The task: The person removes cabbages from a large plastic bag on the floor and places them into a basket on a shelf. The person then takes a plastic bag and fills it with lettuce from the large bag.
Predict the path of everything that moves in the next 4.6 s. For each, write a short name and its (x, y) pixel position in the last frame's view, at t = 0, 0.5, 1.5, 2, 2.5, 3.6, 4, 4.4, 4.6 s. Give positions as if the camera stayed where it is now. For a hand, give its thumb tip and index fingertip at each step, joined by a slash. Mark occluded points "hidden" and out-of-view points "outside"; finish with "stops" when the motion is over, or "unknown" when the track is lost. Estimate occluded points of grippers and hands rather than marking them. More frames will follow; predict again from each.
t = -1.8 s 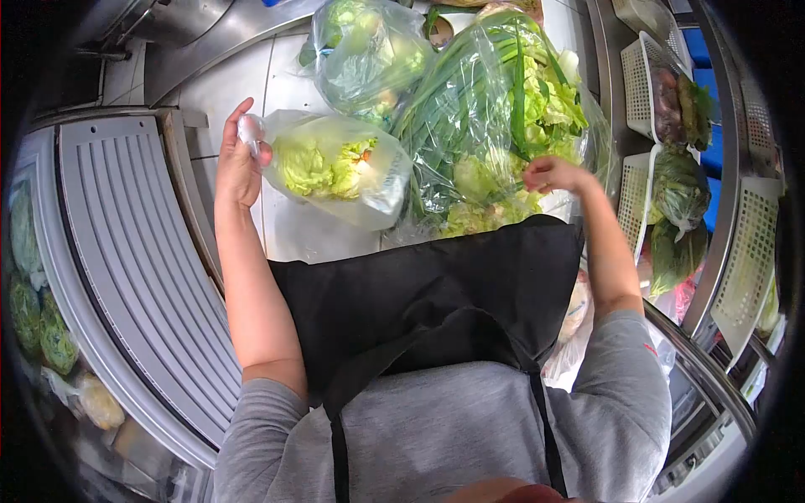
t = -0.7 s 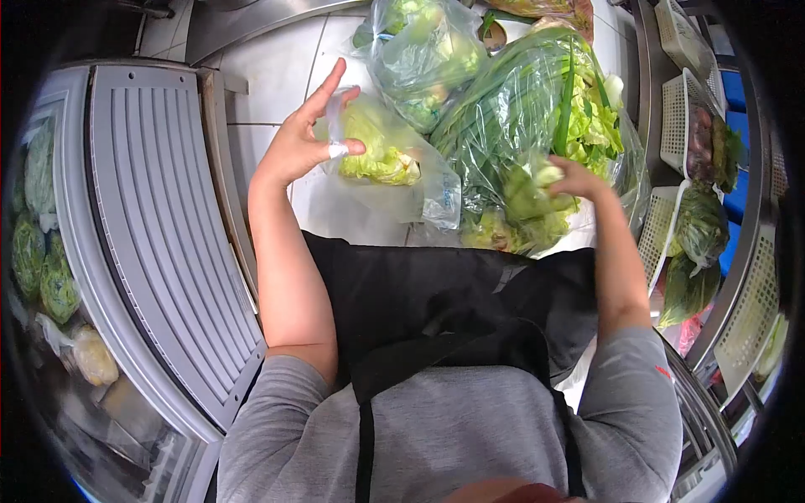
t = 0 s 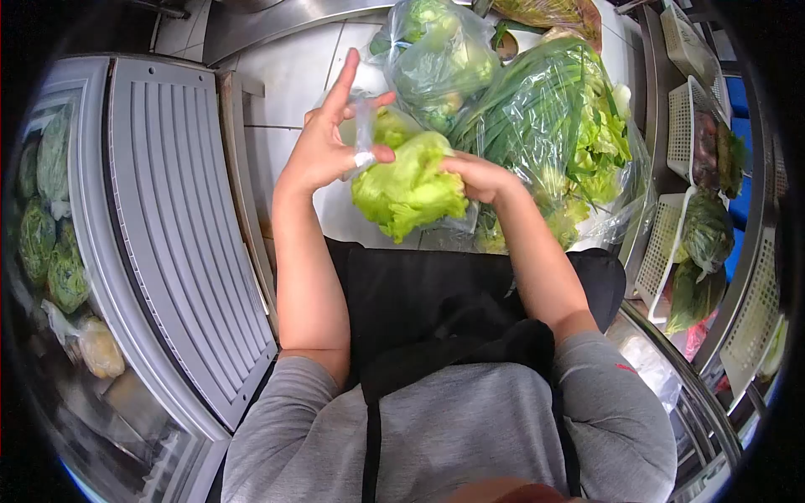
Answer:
small translucent plastic bag: (384, 141) (406, 152) (398, 146) (395, 149) (387, 152) (384, 153) (382, 151) (379, 153) (376, 156)
leafy green lettuce head: (409, 186) (388, 137) (375, 126) (363, 131) (353, 133) (356, 125) (356, 126) (355, 129) (352, 132)
pale green lettuce head: hidden hidden hidden (547, 194) (592, 198) (389, 174) stops
pale green lettuce head: (509, 236) (509, 236) (509, 236) (509, 236) (509, 236) (509, 236) (502, 242) (486, 242) (500, 242)
left hand: (398, 159)/(356, 55) (404, 144)/(366, 56) (310, 76)/(312, 57) (303, 83)/(317, 60) (309, 85)/(318, 59) (304, 76)/(317, 55) (305, 75)/(317, 55) (308, 79)/(319, 56) (307, 82)/(318, 56)
right hand: (435, 162)/(419, 160) (383, 145)/(405, 121) (555, 184)/(556, 196) (543, 160)/(567, 186) (604, 209)/(596, 179) (552, 192)/(551, 188) (492, 232)/(496, 213) (478, 248)/(481, 219) (497, 243)/(503, 211)

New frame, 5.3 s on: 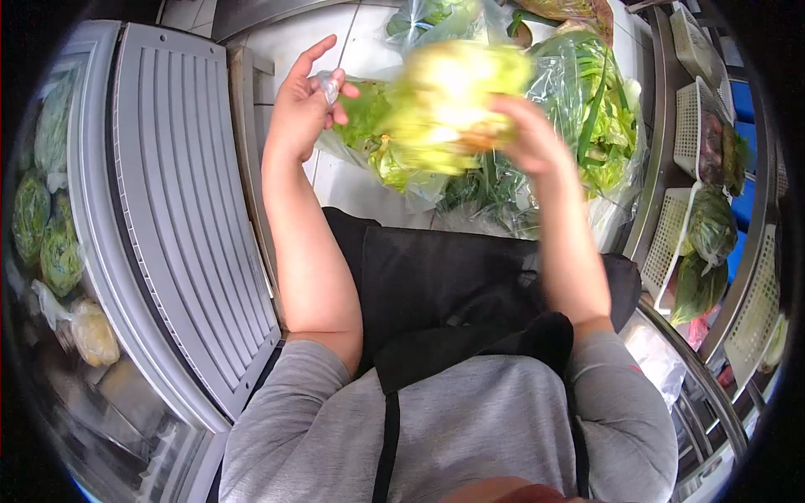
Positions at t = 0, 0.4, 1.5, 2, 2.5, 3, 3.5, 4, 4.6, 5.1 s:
small translucent plastic bag: (377, 141) (363, 130) (392, 137) (393, 138) (379, 144) (370, 153) (378, 152) (402, 138) (423, 141) (403, 141)
pale green lettuce head: (455, 103) (378, 99) (380, 120) (382, 121) (359, 129) (343, 137) hidden hidden hidden hidden
pale green lettuce head: hidden (557, 216) (557, 216) (514, 229) (638, 139) (396, 123) (390, 129) (410, 111) (425, 118) (410, 121)
left hand: (347, 72)/(334, 46) (311, 70)/(304, 44) (311, 65)/(296, 53) (304, 66)/(293, 54) (303, 88)/(297, 66) (287, 77)/(290, 61) (339, 90)/(336, 73) (329, 68)/(322, 62) (362, 68)/(347, 62) (342, 135)/(311, 108)
right hand: (490, 103)/(477, 88) (387, 114)/(410, 74) (560, 190)/(559, 187) (513, 209)/(521, 200) (630, 141)/(643, 123) (392, 124)/(410, 89) (373, 122)/(387, 109) (560, 80)/(551, 76) (596, 150)/(617, 147) (560, 164)/(579, 169)

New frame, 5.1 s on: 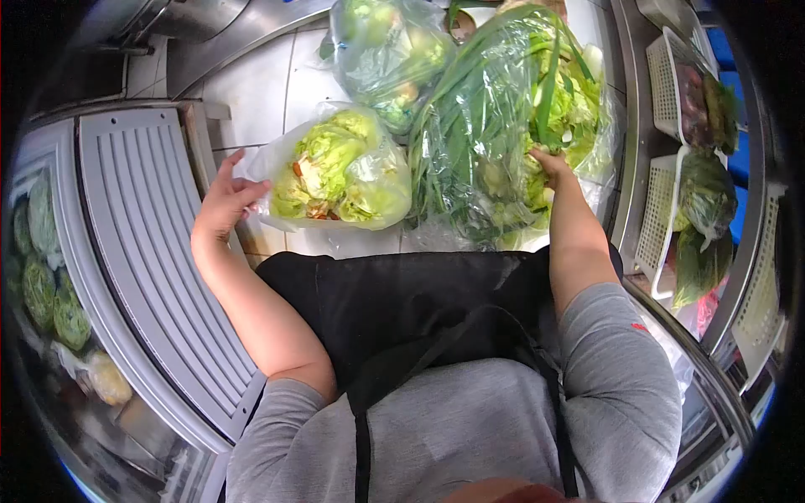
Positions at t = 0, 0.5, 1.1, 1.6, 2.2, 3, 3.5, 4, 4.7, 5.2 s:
small translucent plastic bag: (335, 170) (326, 174) (303, 179) (302, 201) (318, 164) (330, 157) (324, 158) (302, 167) (292, 183) (318, 168)
pale green lettuce head: (332, 151) (320, 155) (284, 170) hidden hidden hidden hidden hidden hidden hidden
pale green lettuce head: (528, 179) (516, 175) (360, 67) (314, 158) (304, 129) (316, 119) (307, 120) (295, 129) hidden hidden
leafy green lettuce head: hidden hidden hidden hidden (517, 180) (517, 180) (514, 179) (524, 172) (203, 184) (263, 139)
left hand: (269, 180)/(245, 156) (252, 173)/(240, 156) (236, 141)/(250, 132) (248, 153)/(268, 146) (231, 130)/(248, 120) (246, 118)/(262, 110) (243, 118)/(258, 110) (244, 140)/(247, 124) (228, 133)/(237, 134) (252, 137)/(249, 131)
right hand: (528, 151)/(553, 151) (510, 166)/(503, 172) (381, 77)/(424, 25) (291, 150)/(320, 120) (579, 99)/(580, 102) (553, 139)/(556, 135) (493, 178)/(504, 174) (575, 179)/(582, 129) (278, 179)/(262, 144) (283, 147)/(292, 123)

